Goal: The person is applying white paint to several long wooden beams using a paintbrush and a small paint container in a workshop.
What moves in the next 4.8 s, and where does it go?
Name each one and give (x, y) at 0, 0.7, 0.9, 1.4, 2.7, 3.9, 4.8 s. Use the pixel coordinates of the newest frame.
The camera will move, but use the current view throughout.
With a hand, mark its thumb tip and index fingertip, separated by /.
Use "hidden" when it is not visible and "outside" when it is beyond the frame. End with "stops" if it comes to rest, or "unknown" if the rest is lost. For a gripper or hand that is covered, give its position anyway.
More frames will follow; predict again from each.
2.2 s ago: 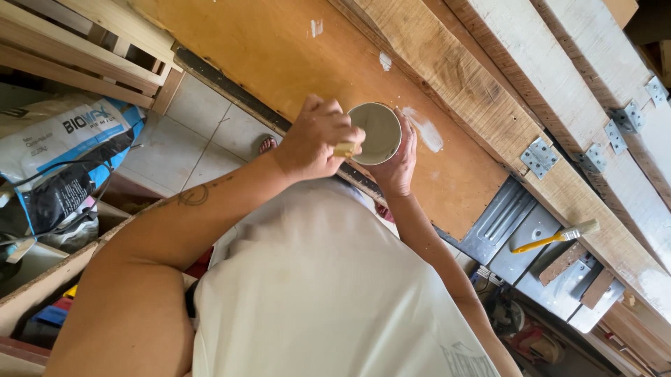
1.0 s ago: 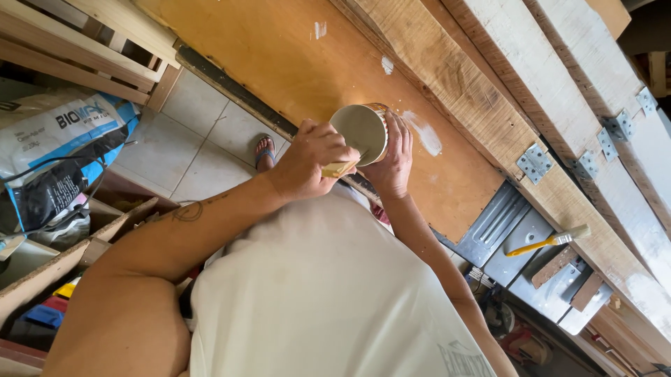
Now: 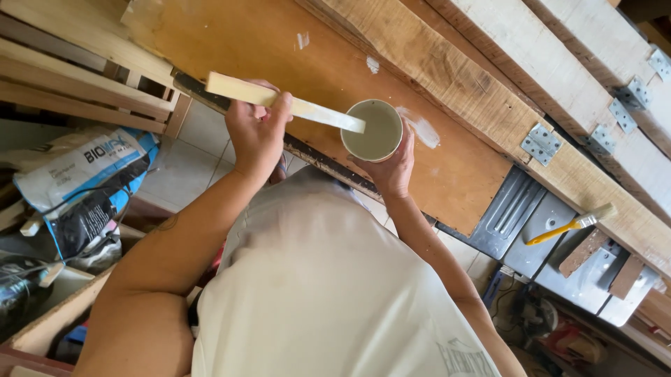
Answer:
small paint can: (371, 131) (437, 160) (442, 161) (440, 168) (431, 148) (436, 150) (436, 150)
wooden stir stick: (288, 105) (397, 3) outside (471, 101) (253, 11) (582, 299) (606, 273)
yellow-handled paintbrush: (572, 225) (572, 225) (572, 225) (572, 225) (572, 225) (572, 225) (559, 235)
left hand: (288, 97)/(277, 94) outside outside (444, 105)/(447, 97) (229, 0)/(236, 1) (526, 244)/(534, 224) (538, 235)/(535, 228)
right hand: (350, 159)/(402, 118) (412, 176)/(465, 157) (417, 178)/(470, 159) (419, 188)/(471, 163) (397, 168)/(473, 152) (557, 294)/(539, 286) (592, 282)/(576, 262)

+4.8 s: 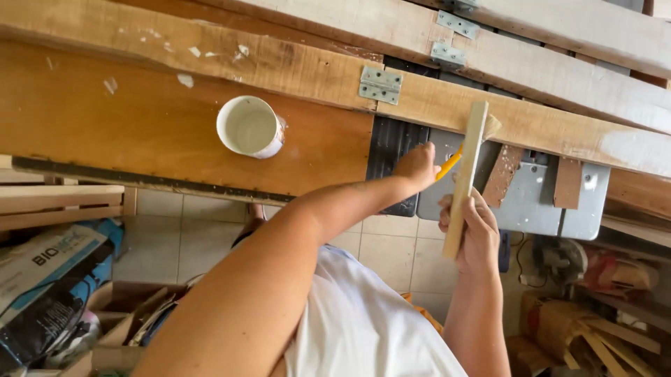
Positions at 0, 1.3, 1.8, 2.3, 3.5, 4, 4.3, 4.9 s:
small paint can: (251, 127) (251, 127) (251, 127) (251, 127) (233, 121) (244, 122) (263, 141) (262, 150)
wooden stir stick: (465, 179) (348, 117) (311, 102) (335, 148) (347, 156) stops
yellow-handled paintbrush: (453, 160) (224, 37) (155, 49) hidden (157, 103) (126, 59) (84, 38) outside
left hand: (435, 169)/(430, 163) (230, 44)/(196, 66) (162, 54)/(134, 64) (243, 135)/(238, 137) (158, 96)/(159, 98) (100, 49)/(105, 53) (102, 40)/(95, 43) outside
right hand: (467, 195)/(454, 180) (372, 155)/(366, 147) (346, 146)/(342, 119) (358, 175)/(361, 157) (228, 157)/(257, 102) (237, 155)/(270, 106) (254, 173)/(287, 125) (258, 177)/(284, 128)

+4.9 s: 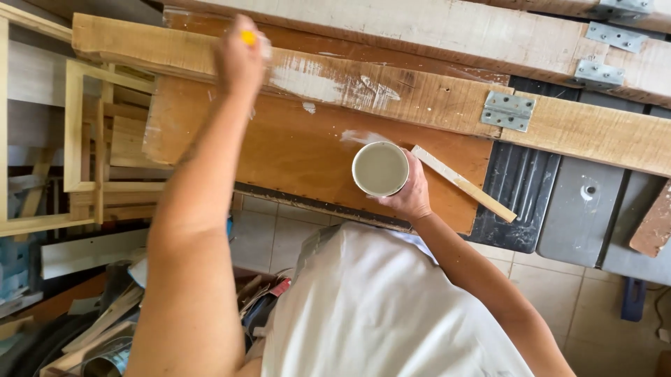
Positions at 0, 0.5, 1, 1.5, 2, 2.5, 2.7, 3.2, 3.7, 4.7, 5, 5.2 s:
small paint can: (380, 170) (378, 169) (360, 157) (301, 101) (328, 127) (351, 150) (351, 155) (350, 159) (350, 158) (297, 146) (261, 136) (244, 134)
yellow-handled paintbrush: (253, 41) (265, 54) (342, 168) (252, 96) (156, 56) (245, 64) (179, 39) (213, 39) (287, 49) (175, 58) (141, 52) (156, 117)
left hand: (263, 33)/(260, 38) (265, 45)/(263, 49) (355, 164)/(351, 164) (222, 85)/(226, 89) (146, 48)/(149, 51) (235, 62)/(241, 59) (186, 42)/(188, 40) (201, 25)/(199, 28) (272, 39)/(273, 40) (190, 77)/(182, 74) (143, 58)/(143, 58) (150, 117)/(149, 116)
right hand: (370, 194)/(400, 147) (371, 196)/(399, 148) (349, 189)/(380, 135) (303, 136)/(329, 84) (316, 156)/(360, 115) (338, 178)/(375, 135) (341, 182)/(375, 138) (345, 185)/(371, 140) (342, 184)/(372, 139) (290, 173)/(324, 140) (263, 161)/(285, 120) (253, 157)/(268, 114)

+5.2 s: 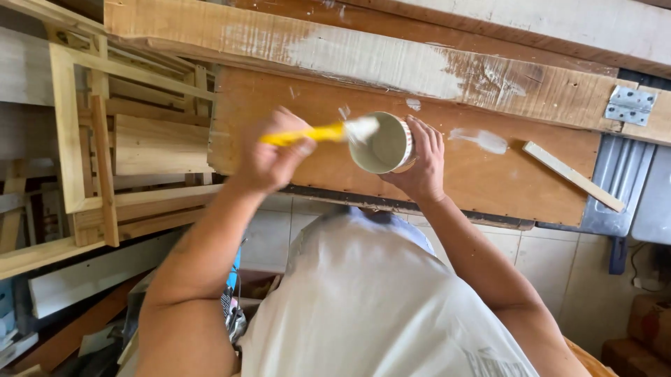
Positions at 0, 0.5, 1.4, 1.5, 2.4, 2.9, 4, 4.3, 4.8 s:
small paint can: (382, 143) (371, 137) (329, 93) (344, 105) (390, 136) (387, 137) (383, 135) (384, 134) (395, 138)
yellow-handled paintbrush: (320, 133) (352, 137) (171, 40) (137, 29) (294, 38) outside (261, 43) (194, 38) (82, 24)
left hand: (313, 133)/(309, 133) (346, 129)/(344, 129) (148, 36)/(153, 40) (131, 30)/(132, 32) (287, 33)/(295, 36) outside (252, 28)/(253, 29) (204, 43)/(194, 38) (62, 11)/(61, 14)
right hand: (374, 167)/(409, 120) (368, 165)/(397, 110) (307, 126)/(354, 84) (319, 131)/(370, 96) (367, 156)/(415, 128) (365, 158)/(413, 127) (359, 159)/(404, 125) (361, 160)/(406, 127) (369, 160)/(421, 129)

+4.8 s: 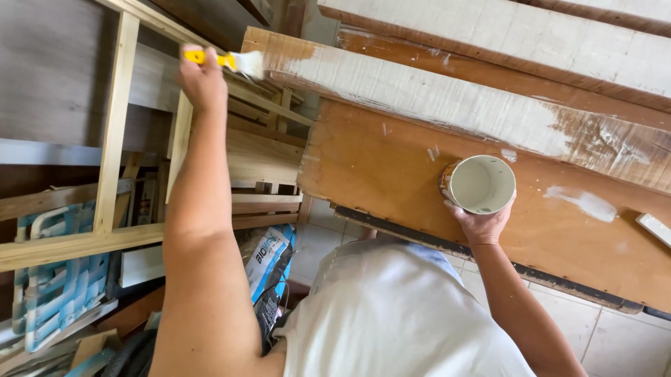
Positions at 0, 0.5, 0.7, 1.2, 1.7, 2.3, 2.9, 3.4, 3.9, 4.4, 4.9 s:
small paint can: (479, 185) (478, 185) (474, 179) (414, 161) (394, 125) (407, 133) (431, 149) (441, 157) (440, 168) (443, 168) (446, 169)
yellow-handled paintbrush: (223, 61) (267, 33) (327, 70) (401, 164) (303, 115) (237, 70) (233, 44) (285, 60) (231, 23) (206, 22) (222, 43)
left hand: (212, 50)/(211, 52) (270, 47)/(269, 44) (321, 77)/(316, 82) (410, 167)/(408, 162) (276, 98)/(280, 102) (235, 72)/(237, 75) (243, 52)/(243, 58) (287, 62)/(282, 60) (232, 22)/(235, 26) (191, 17)/(193, 20) (199, 32)/(200, 34)
right hand: (448, 203)/(510, 180) (449, 201)/(507, 179) (442, 199)/(501, 175) (399, 180)/(440, 138) (374, 158)/(421, 114) (379, 158)/(437, 125) (403, 172)/(459, 144) (414, 184)/(467, 154) (413, 186)/(465, 161) (416, 188)/(467, 163) (419, 190)/(474, 163)

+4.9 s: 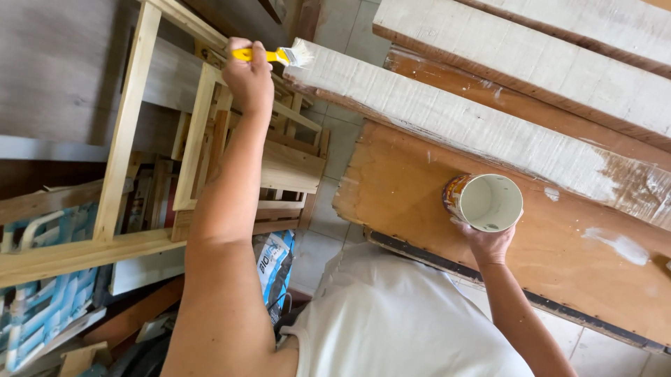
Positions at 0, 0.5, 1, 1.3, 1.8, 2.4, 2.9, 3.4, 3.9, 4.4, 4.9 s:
small paint can: (485, 202) (485, 200) (486, 201) (487, 201) (485, 201) (498, 212) (553, 239) (581, 264) (599, 288) (597, 308) (624, 343)
yellow-handled paintbrush: (273, 57) (377, 130) (336, 112) (295, 76) (269, 72) (313, 95) (502, 158) (574, 170) (364, 113) (444, 150) (416, 139)
left hand: (251, 43)/(251, 45) (372, 137)/(370, 133) (337, 127)/(334, 124) (289, 72)/(290, 74) (269, 76)/(267, 75) (316, 97)/(315, 92) (493, 158)/(490, 154) (569, 168)/(580, 160) (369, 112)/(363, 107) (437, 150)/(432, 146) (422, 148)/(423, 148)
right hand: (455, 220)/(514, 199) (453, 221)/(503, 200) (455, 219)/(504, 201) (457, 217)/(514, 197) (454, 217)/(510, 197) (467, 231)/(528, 210) (517, 257)/(584, 237) (548, 286)/(608, 260) (567, 308)/(627, 287) (554, 323)/(632, 316) (581, 355)/(660, 354)

